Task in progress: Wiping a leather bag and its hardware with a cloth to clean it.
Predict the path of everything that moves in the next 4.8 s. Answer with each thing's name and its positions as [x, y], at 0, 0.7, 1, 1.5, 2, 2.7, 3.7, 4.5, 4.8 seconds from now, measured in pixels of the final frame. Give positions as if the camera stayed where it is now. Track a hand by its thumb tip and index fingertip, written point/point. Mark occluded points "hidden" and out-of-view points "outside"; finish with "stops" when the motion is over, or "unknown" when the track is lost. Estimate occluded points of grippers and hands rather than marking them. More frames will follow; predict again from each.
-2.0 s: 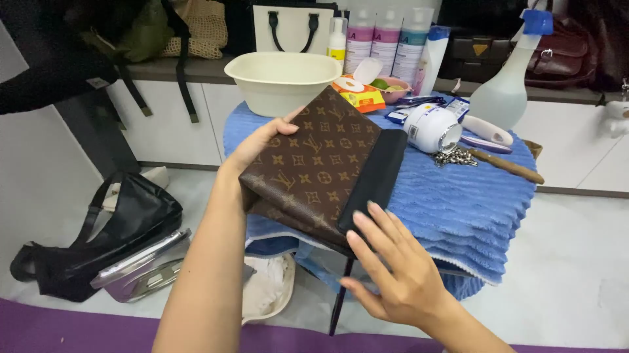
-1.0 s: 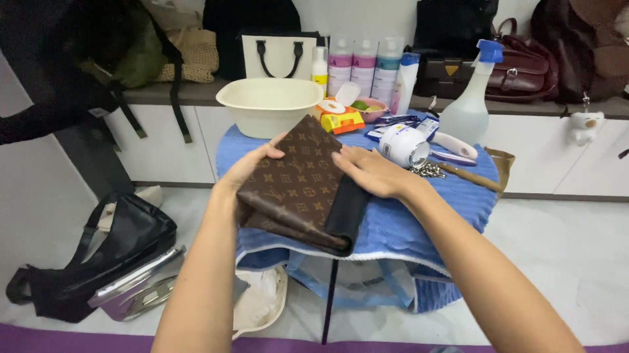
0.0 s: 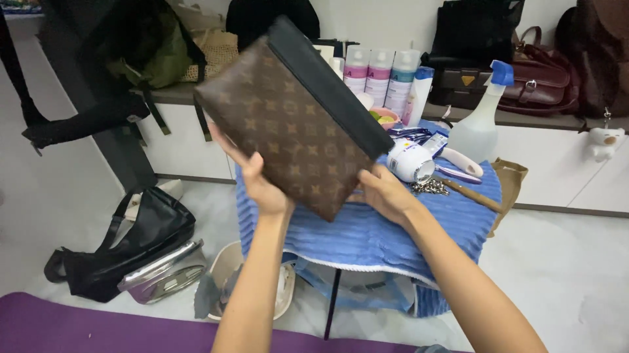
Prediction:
brown monogram leather bag with black flap: [293, 120] [331, 159] [331, 164] [321, 162] [323, 163] [320, 163] [315, 161] stops
left hand: [261, 153]/[208, 123] [283, 157]/[277, 136] [291, 172]/[288, 145] [284, 169]/[283, 152] [283, 171]/[283, 156] [282, 175]/[281, 158] stops
right hand: [358, 172]/[346, 162] [375, 126]/[380, 108] [378, 132]/[403, 105] [434, 182]/[423, 170] [443, 177]/[426, 164] [382, 144]/[387, 119] [361, 164]/[353, 159] [344, 174]/[359, 136] [347, 165]/[373, 133]

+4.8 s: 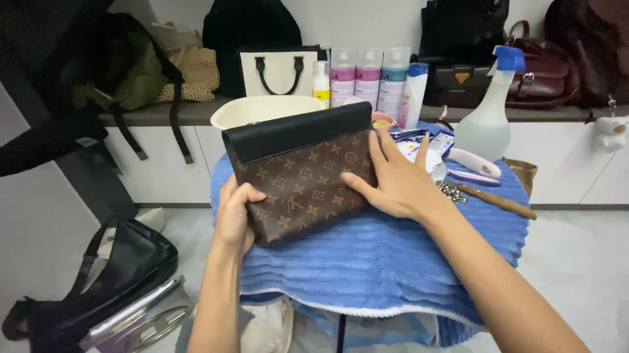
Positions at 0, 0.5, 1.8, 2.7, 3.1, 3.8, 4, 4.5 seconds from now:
left hand: [259, 194]/[262, 171] [259, 194]/[263, 170] [258, 197]/[262, 174] [259, 198]/[261, 178] [260, 199]/[263, 179] [261, 200]/[263, 178] [262, 203]/[265, 181] [264, 207]/[267, 183]
right hand: [341, 174]/[369, 134] [326, 184]/[327, 151] [319, 189]/[338, 146] [324, 184]/[325, 145] [332, 170]/[354, 133] [360, 152]/[366, 132] [369, 139]/[366, 137] [367, 138]/[367, 138]

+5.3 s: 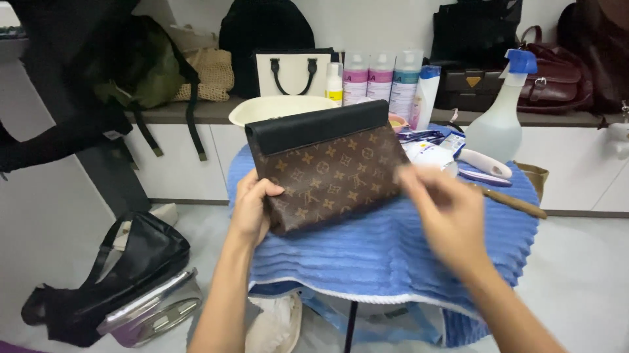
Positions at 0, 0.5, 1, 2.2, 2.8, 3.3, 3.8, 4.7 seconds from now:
left hand: [279, 190]/[282, 172] [276, 189]/[272, 186] [276, 189]/[266, 189] [275, 189]/[263, 190] [276, 186]/[278, 177] [277, 185]/[278, 177] [276, 190]/[279, 178] [278, 193]/[281, 182]
right hand: [401, 178]/[397, 178] [386, 330]/[384, 311] [371, 347]/[380, 319] [472, 203]/[466, 189] [456, 204]/[448, 174] [382, 192]/[365, 142] [309, 199]/[306, 158] [297, 226]/[299, 181]

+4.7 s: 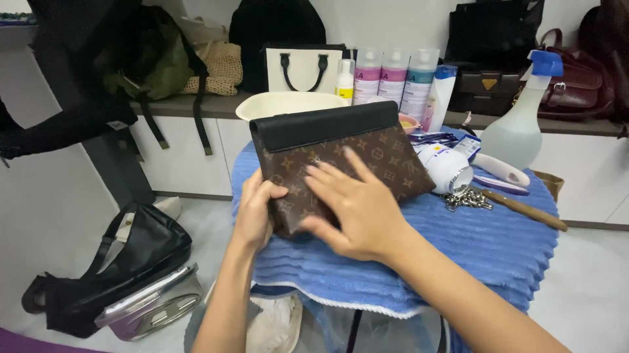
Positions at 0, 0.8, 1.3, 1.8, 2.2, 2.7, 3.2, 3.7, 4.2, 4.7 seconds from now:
left hand: [282, 189]/[286, 178] [284, 192]/[285, 184] [285, 193]/[289, 176] [294, 204]/[297, 161] [298, 205]/[295, 191] [302, 207]/[299, 180] [285, 197]/[296, 178] [277, 178]/[296, 176] [291, 171]/[305, 186] [291, 171]/[300, 186]
right hand: [301, 225]/[306, 178] [312, 230]/[307, 167] [306, 212]/[314, 152] [284, 234]/[267, 168] [264, 277]/[261, 199] [319, 219]/[314, 157] [288, 275]/[277, 204] [284, 259]/[283, 187] [305, 240]/[291, 194] [290, 254]/[284, 184]

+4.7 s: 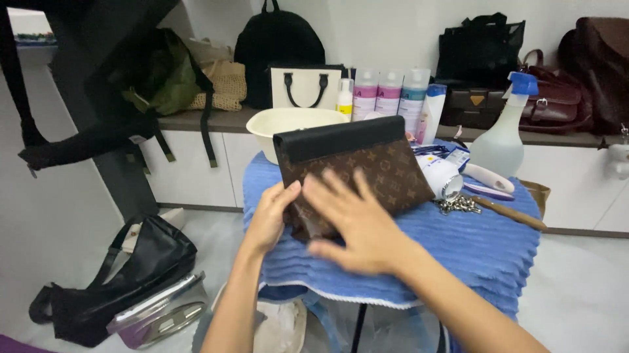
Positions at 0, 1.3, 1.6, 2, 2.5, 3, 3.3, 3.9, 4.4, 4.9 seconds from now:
left hand: [305, 178]/[313, 191] [311, 201]/[309, 197] [311, 203]/[309, 199] [303, 205]/[304, 199] [299, 205]/[302, 196] [298, 207]/[304, 199] [307, 205]/[310, 199] stops
right hand: [306, 251]/[300, 190] [346, 230]/[353, 175] [343, 198]/[364, 158] [313, 237]/[320, 176] [315, 235]/[306, 192] [334, 242]/[330, 195] [415, 183]/[419, 166] [464, 198]/[443, 192] [475, 191]/[447, 184] [471, 195]/[447, 191]

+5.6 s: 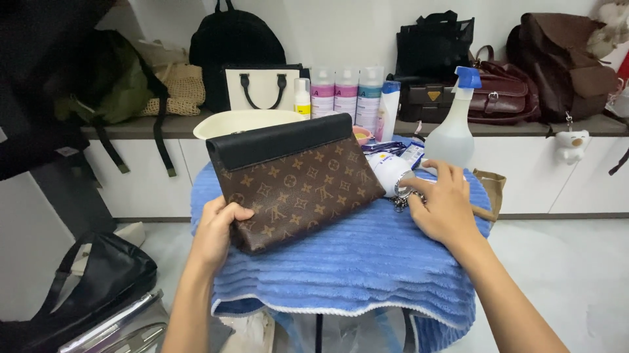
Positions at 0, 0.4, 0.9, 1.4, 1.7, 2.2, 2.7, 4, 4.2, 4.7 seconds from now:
right hand: [416, 201]/[401, 188] [419, 199]/[403, 184] [360, 207]/[358, 172] [349, 216]/[366, 181] [348, 222]/[366, 184] [335, 206]/[361, 172] [317, 200]/[331, 171] [326, 217]/[351, 183] [339, 199]/[339, 204] [317, 221]/[313, 194]

